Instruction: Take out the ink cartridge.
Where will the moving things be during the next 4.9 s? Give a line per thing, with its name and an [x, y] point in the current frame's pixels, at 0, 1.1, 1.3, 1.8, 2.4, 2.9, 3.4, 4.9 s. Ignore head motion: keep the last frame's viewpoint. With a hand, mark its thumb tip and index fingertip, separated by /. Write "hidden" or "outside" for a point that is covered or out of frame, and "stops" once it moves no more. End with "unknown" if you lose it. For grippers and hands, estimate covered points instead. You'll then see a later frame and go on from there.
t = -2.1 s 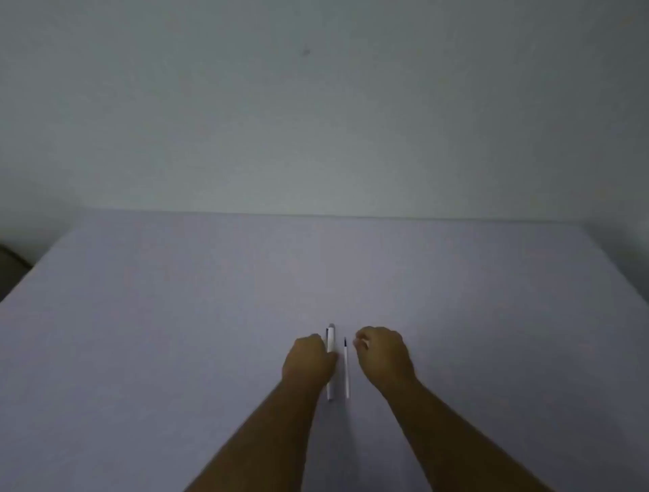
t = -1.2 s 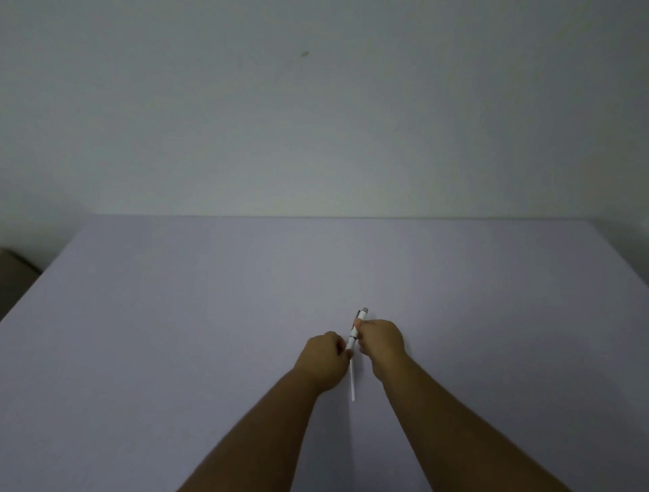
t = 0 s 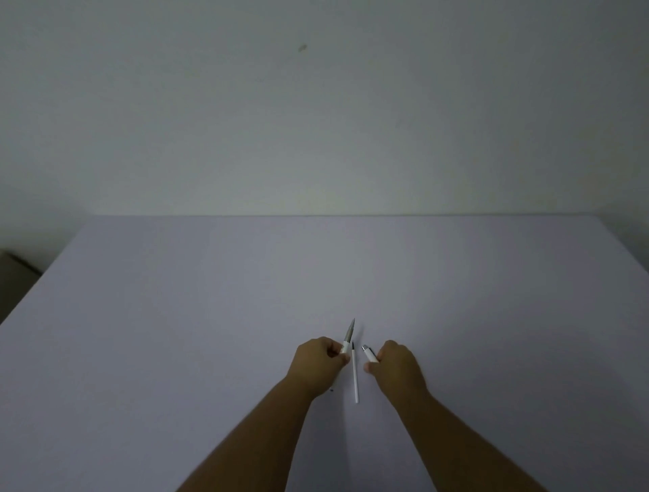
white pen barrel: [341, 362] [346, 348] [347, 348] [351, 348] [352, 345] [350, 343] [350, 342] [351, 359]
silver pen tip section: [350, 331] [361, 330] [361, 333] [367, 330] [368, 328] [367, 327] [371, 321] [382, 370]
left hand: [347, 349]/[343, 352] [346, 343]/[343, 345] [347, 345]/[344, 347] [351, 344]/[347, 347] [351, 342]/[347, 345] [350, 340]/[346, 342] [350, 341]/[347, 343] [351, 356]/[357, 345]
right hand: [365, 362]/[381, 359] [354, 324]/[357, 334] [354, 322]/[356, 334] [359, 332]/[356, 331] [362, 325]/[361, 326] [358, 320]/[361, 329] [370, 324]/[361, 314] [386, 362]/[386, 362]

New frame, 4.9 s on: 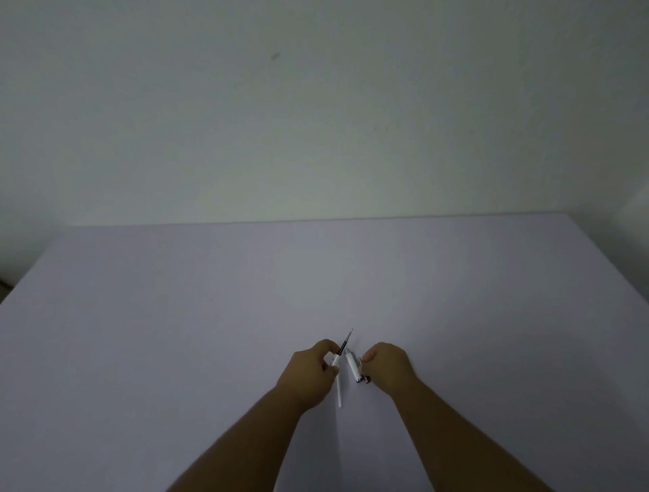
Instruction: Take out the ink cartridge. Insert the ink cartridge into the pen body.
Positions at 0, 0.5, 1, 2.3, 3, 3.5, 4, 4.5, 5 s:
white pen barrel: [334, 363] [335, 361] [336, 360] [331, 355] [306, 356] [310, 362] [323, 364] [334, 361] [326, 365]
clear ink cartridge with blue and yellow band: [345, 344] [346, 344] [361, 336] [376, 371] [376, 378] stops
white ink cartridge with black tip: [339, 380] [339, 380] [339, 380] [339, 380] [336, 377] [333, 346] [340, 334] [343, 349] [336, 345]
left hand: [333, 361]/[339, 349] [335, 360]/[341, 349] [338, 359]/[343, 349] [331, 356]/[328, 358] [307, 356]/[303, 354] [310, 364]/[305, 361] [326, 366]/[322, 363] [338, 364]/[332, 361] [331, 366]/[331, 350]
right hand: [369, 365]/[370, 365] [368, 349]/[364, 355] [375, 319]/[369, 325] [381, 349]/[389, 360] [345, 378]/[344, 372] [334, 344]/[336, 340] [340, 331]/[341, 332] [345, 329]/[346, 337] [365, 354]/[373, 357]

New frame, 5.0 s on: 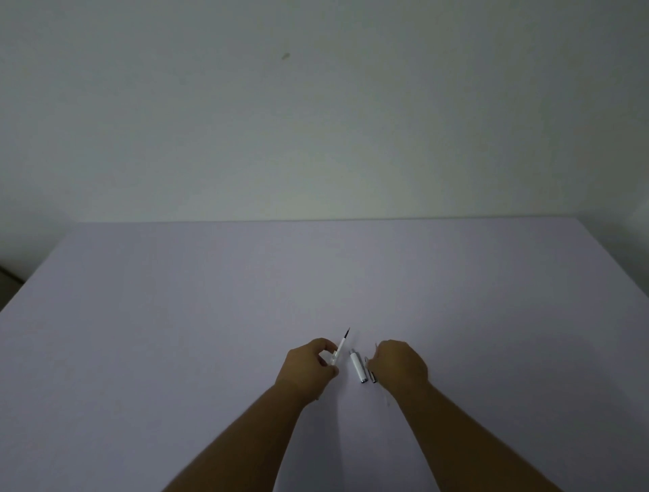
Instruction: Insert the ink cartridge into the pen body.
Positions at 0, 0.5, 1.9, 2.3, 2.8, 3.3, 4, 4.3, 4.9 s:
white pen barrel: [332, 364] [332, 363] [338, 348] [339, 343] [345, 340] stops
silver pen tip section: [371, 372] [367, 313] [349, 330] [352, 323] [356, 323] [359, 322] stops
left hand: [336, 366]/[336, 350] [337, 363]/[339, 347] [343, 347]/[338, 346] [343, 344]/[339, 343] [350, 339]/[345, 336] stops
right hand: [370, 355]/[378, 357] [369, 306]/[365, 319] [342, 316]/[342, 324] [345, 314]/[345, 323] [352, 311]/[351, 319] [346, 311]/[354, 327] [349, 307]/[355, 323] [351, 311]/[358, 324] [355, 323]/[354, 325]

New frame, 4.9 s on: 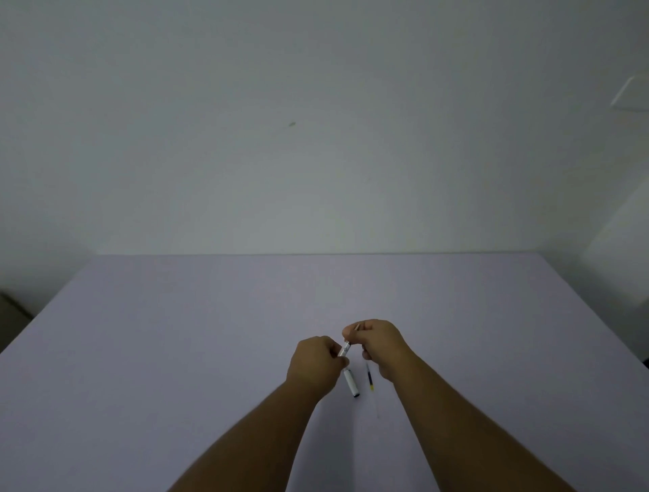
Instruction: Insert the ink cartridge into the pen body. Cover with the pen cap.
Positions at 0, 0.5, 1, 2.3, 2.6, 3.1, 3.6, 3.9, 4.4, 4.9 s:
white pen barrel: [342, 354] [332, 361] [323, 372] [333, 380] [333, 382] [331, 391] [336, 394] stops
white pen cap: [351, 382] [351, 382] [344, 370] [344, 341] [344, 342] [338, 353] stops
silver pen tip section: [353, 334] [339, 341] [329, 345] hidden hidden hidden hidden hidden hidden hidden
clear ink cartridge with blue and yellow band: [371, 387] [371, 387] [371, 387] [371, 387] [371, 387] [371, 387] [358, 383] [352, 382] stops
left hand: [344, 354]/[341, 352] [336, 364]/[331, 365] [331, 367]/[324, 368] [341, 369]/[336, 369] [341, 370]/[335, 370] [341, 381]/[335, 381] [343, 383]/[334, 384] [342, 382]/[334, 382] [343, 383]/[333, 384] [341, 382]/[331, 387]
right hand: [347, 335]/[346, 339] [354, 329]/[351, 339] [344, 372]/[350, 366] [347, 335]/[341, 333] [345, 337]/[339, 339] [368, 353]/[364, 354] [359, 374]/[359, 372] [355, 373]/[352, 371] stops

